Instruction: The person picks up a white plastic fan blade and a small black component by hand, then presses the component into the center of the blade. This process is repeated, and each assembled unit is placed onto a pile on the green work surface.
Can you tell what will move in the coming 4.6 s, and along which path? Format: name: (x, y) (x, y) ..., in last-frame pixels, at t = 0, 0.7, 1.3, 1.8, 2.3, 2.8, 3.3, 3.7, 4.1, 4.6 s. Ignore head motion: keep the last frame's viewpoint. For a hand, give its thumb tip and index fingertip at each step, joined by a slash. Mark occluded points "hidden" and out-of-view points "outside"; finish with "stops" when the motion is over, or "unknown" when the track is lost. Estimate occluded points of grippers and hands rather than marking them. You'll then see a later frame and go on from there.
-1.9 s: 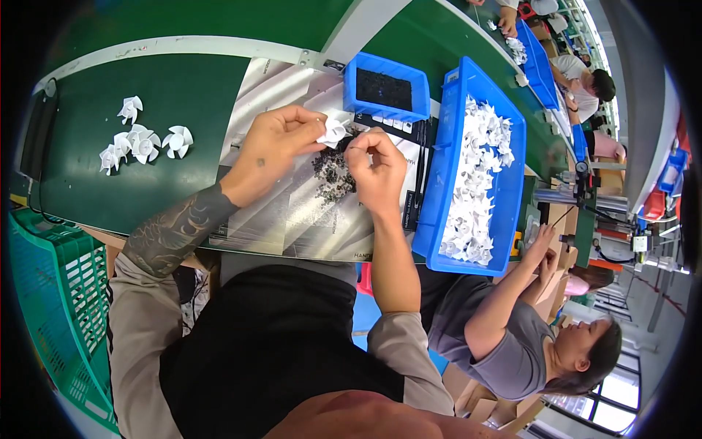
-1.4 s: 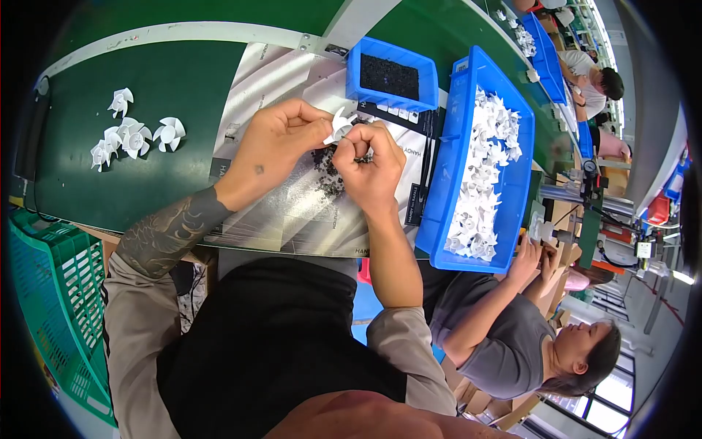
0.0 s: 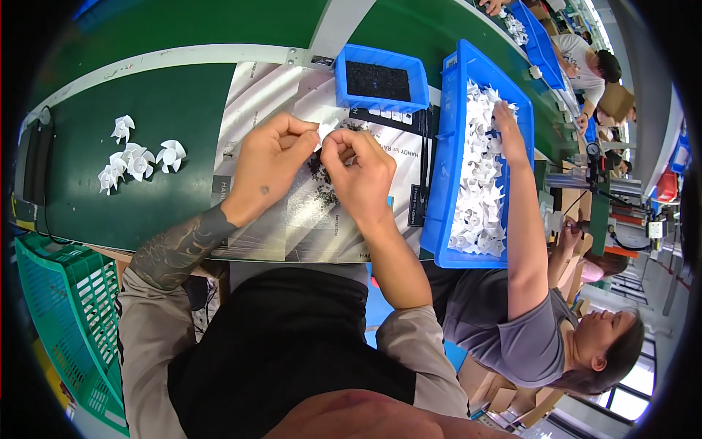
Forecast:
white plastic fan blade: (325, 134) (318, 121) (321, 122) (520, 189) hidden hidden hidden hidden hidden hidden
white plastic fan blade: (171, 155) (171, 155) (171, 155) (171, 155) (171, 155) (181, 116) (305, 124) (308, 112) (322, 125) (318, 129)
left hand: (311, 137)/(313, 135) (306, 123)/(308, 122) (309, 132)/(309, 126) (456, 175)/(440, 165) (177, 168)/(173, 145) (175, 120)/(173, 112) (314, 118)/(317, 106) (308, 113)/(314, 106) (307, 115)/(315, 113) (311, 131)/(317, 118)
right hand: (330, 143)/(332, 138) (332, 143)/(338, 127) (329, 135)/(331, 125) (364, 127)/(367, 118) (363, 122)/(363, 118) (332, 201)/(335, 202) (327, 205)/(329, 203) (328, 186)/(334, 185) (329, 140)/(332, 144) (332, 133)/(337, 139)

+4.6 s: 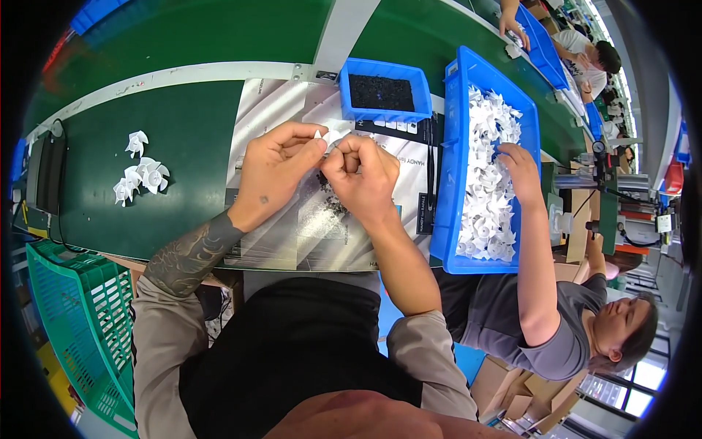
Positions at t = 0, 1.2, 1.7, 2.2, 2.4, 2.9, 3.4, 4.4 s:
white plastic fan blade: (325, 143) (329, 132) (325, 126) (327, 137) (313, 123) (328, 119) hidden hidden
white plastic fan blade: (136, 144) (136, 144) (136, 144) (136, 144) (136, 144) (136, 144) (136, 144) (283, 97)
left hand: (318, 145)/(323, 132) (312, 131)/(320, 126) (314, 134)/(318, 126) (318, 139)/(321, 136) (305, 123)/(309, 122) (328, 125)/(332, 119) (408, 191)/(416, 179) (284, 85)/(281, 83)
right hand: (338, 146)/(344, 151) (332, 148)/(346, 121) (332, 142)/(337, 139) (333, 145)/(333, 134) (326, 143)/(324, 124) (348, 131)/(349, 118) (363, 134)/(363, 122) (341, 147)/(343, 144)

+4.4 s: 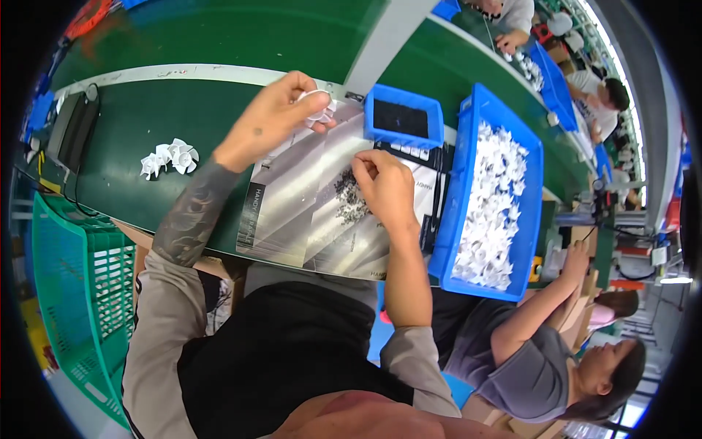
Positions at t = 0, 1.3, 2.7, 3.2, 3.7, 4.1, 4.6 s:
white plastic fan blade: (319, 108) (299, 106) (321, 126) stops
silver printed cardboard sheet: (340, 192) (340, 204) (334, 221) stops
left hand: (320, 98)/(316, 96) (300, 89)/(312, 86) (313, 111)/(332, 101) stops
right hand: (359, 162)/(362, 159) (341, 149)/(337, 138) (354, 141)/(339, 125) unknown

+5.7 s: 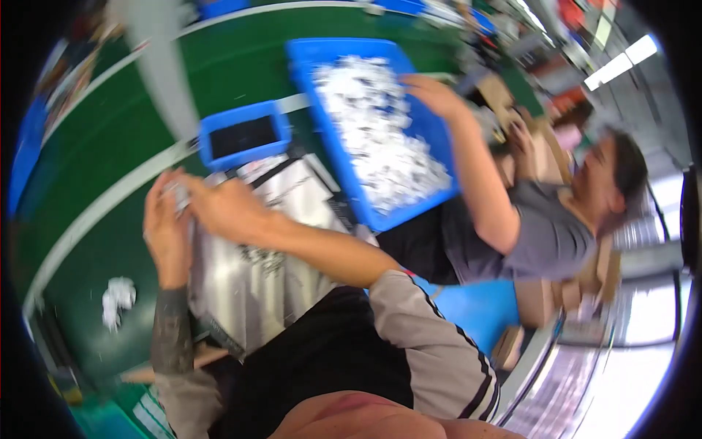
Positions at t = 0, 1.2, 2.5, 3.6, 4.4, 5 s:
white plastic fan blade: hidden hidden hidden (167, 186) (182, 190) (189, 191)
silver printed cardboard sheet: (269, 250) (242, 237) (239, 228) stops
left hand: (167, 189)/(170, 171) (178, 240)/(172, 218) (148, 270)/(133, 251) (188, 182)/(182, 161) (199, 197)/(188, 155) (206, 200)/(192, 160)
right hand: (201, 202)/(193, 182) (287, 313)/(273, 276) (279, 280)/(272, 258) (245, 199)/(247, 195) (224, 170)/(226, 180) (212, 188)/(212, 186)

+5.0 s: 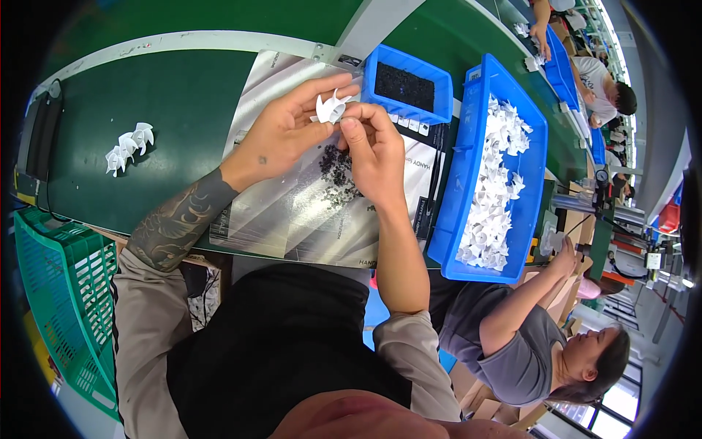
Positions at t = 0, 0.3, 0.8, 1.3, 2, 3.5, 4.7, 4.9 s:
white plastic fan blade: (330, 108) (332, 109) (330, 110) (330, 112) (323, 105) (347, 143) (344, 133) (342, 134)
left hand: (333, 128)/(347, 78) (335, 130)/(348, 81) (336, 129)/(347, 81) (330, 135)/(342, 90) (326, 122)/(336, 78) (343, 161)/(368, 118) (345, 152)/(362, 109) (341, 152)/(359, 110)
right hand: (344, 120)/(342, 117) (342, 119)/(341, 117) (341, 119)/(344, 116) (339, 115)/(346, 101) (350, 115)/(349, 110) (356, 153)/(363, 153) (356, 150)/(372, 138) (353, 146)/(361, 144)

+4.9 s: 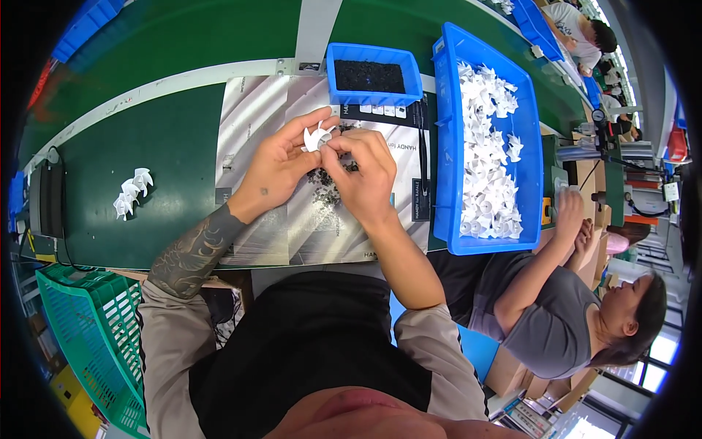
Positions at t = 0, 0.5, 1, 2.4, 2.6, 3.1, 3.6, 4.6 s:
white plastic fan blade: (317, 137) (312, 138) (376, 125) hidden hidden hidden hidden hidden
white plastic fan blade: (131, 190) (131, 190) (131, 190) (238, 116) (233, 124) (264, 145) (283, 157) (281, 158)
left hand: (320, 154)/(328, 111) (317, 153)/(323, 112) (368, 152)/(400, 105) (264, 96)/(273, 96) (249, 94)/(270, 95) (259, 108)/(303, 112) (272, 132)/(319, 130) (272, 129)/(318, 136)
right hand: (331, 146)/(336, 142) (325, 147)/(328, 139) (337, 144)/(336, 134) (315, 128)/(324, 123) (317, 129)/(324, 122) (309, 161)/(315, 160) (301, 161)/(311, 163) (304, 159)/(319, 138)

